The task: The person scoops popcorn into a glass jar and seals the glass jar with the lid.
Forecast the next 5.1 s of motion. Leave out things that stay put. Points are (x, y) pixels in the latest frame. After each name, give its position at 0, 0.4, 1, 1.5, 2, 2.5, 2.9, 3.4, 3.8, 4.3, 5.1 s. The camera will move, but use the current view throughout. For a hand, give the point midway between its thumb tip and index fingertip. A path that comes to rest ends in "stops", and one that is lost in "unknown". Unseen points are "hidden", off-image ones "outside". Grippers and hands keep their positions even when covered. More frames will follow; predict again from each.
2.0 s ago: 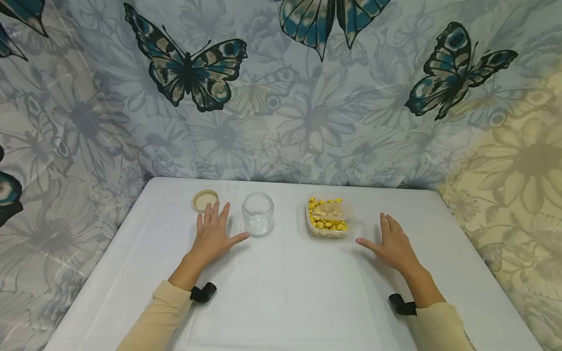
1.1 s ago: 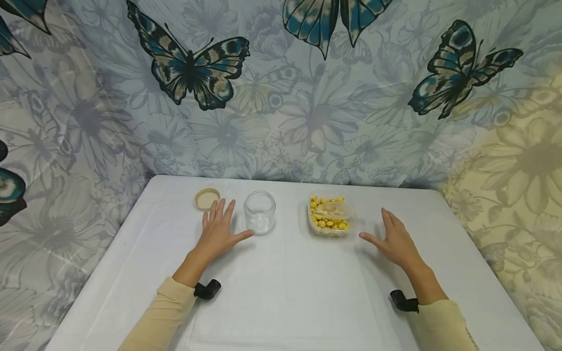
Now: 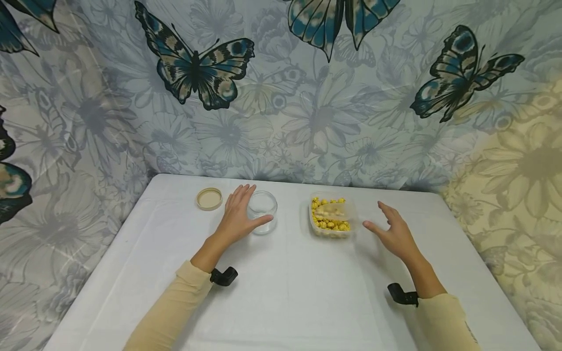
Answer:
translucent plastic scoop: (340, 212) (340, 212) (340, 212) (340, 212) (340, 212) (340, 212) (339, 212) (349, 205) (358, 203) (355, 204) (348, 211)
left hand: (270, 201) (281, 197) (301, 195) (315, 199) (325, 208) (326, 213) stops
right hand: (381, 212) (378, 209) (376, 206) (373, 207) (373, 208) (371, 211) (370, 211) (384, 198) (385, 188) (376, 188) (377, 200)

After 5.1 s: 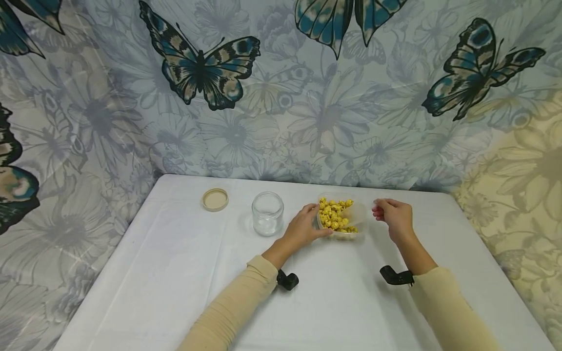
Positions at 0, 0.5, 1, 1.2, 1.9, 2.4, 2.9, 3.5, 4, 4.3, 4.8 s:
right hand: (386, 201) (382, 211) (379, 211) (379, 212) (380, 211) (377, 211) (386, 211) (390, 207) (390, 206) stops

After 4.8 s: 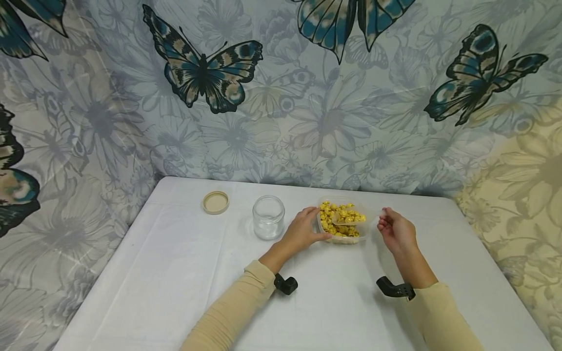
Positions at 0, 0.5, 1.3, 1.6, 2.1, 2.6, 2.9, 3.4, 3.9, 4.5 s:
translucent plastic scoop: (356, 215) (357, 212) (358, 203) (354, 201) (349, 195) (339, 192) (332, 192) (318, 193) (310, 196) (305, 198)
left hand: (334, 222) (334, 218) (335, 212) (333, 210) (325, 205) (314, 201) (308, 201) (293, 202) (282, 203) (274, 210)
right hand: (394, 208) (397, 204) (398, 196) (396, 194) (390, 188) (379, 185) (372, 185) (358, 185) (348, 188) (342, 188)

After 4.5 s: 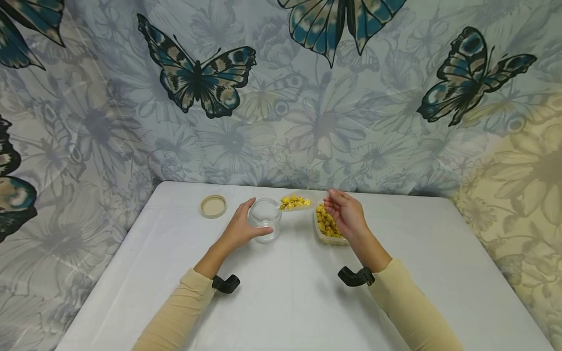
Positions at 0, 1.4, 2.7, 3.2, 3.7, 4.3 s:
translucent plastic scoop: (300, 200) (295, 195) stops
right hand: (338, 190) (328, 177) (320, 172) (321, 173) (323, 175) (326, 174)

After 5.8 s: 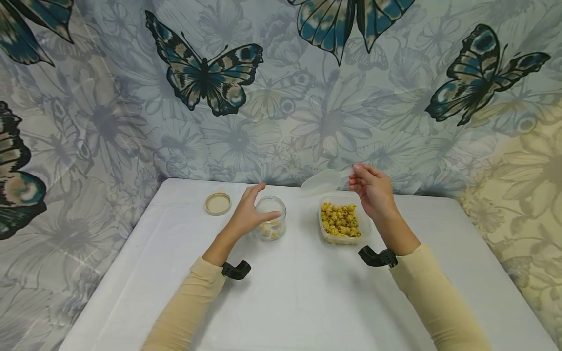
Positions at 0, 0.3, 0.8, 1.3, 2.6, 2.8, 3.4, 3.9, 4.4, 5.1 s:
translucent plastic scoop: (324, 181) (330, 181) (338, 180) (344, 180) (359, 185) (362, 186) (368, 194) (365, 201) (359, 203) (356, 202)
left hand: (279, 198) (286, 196) (298, 197) (310, 199) (335, 210) (335, 212) (337, 219) (336, 221) unknown
right hand: (363, 165) (370, 164) (378, 162) (384, 161) (395, 166) (395, 168) (399, 174) (388, 181) (382, 183) (380, 180)

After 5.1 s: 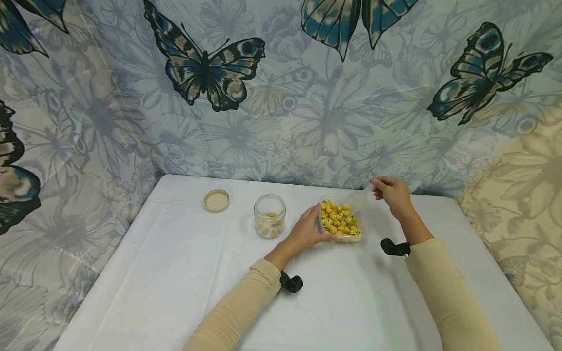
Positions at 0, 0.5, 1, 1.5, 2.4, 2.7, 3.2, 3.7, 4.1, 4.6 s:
translucent plastic scoop: (357, 200) (356, 200) (354, 206) (351, 213) stops
right hand: (381, 179) (379, 179) (375, 186) (377, 201) (381, 205) (378, 205) (382, 206) (387, 205) stops

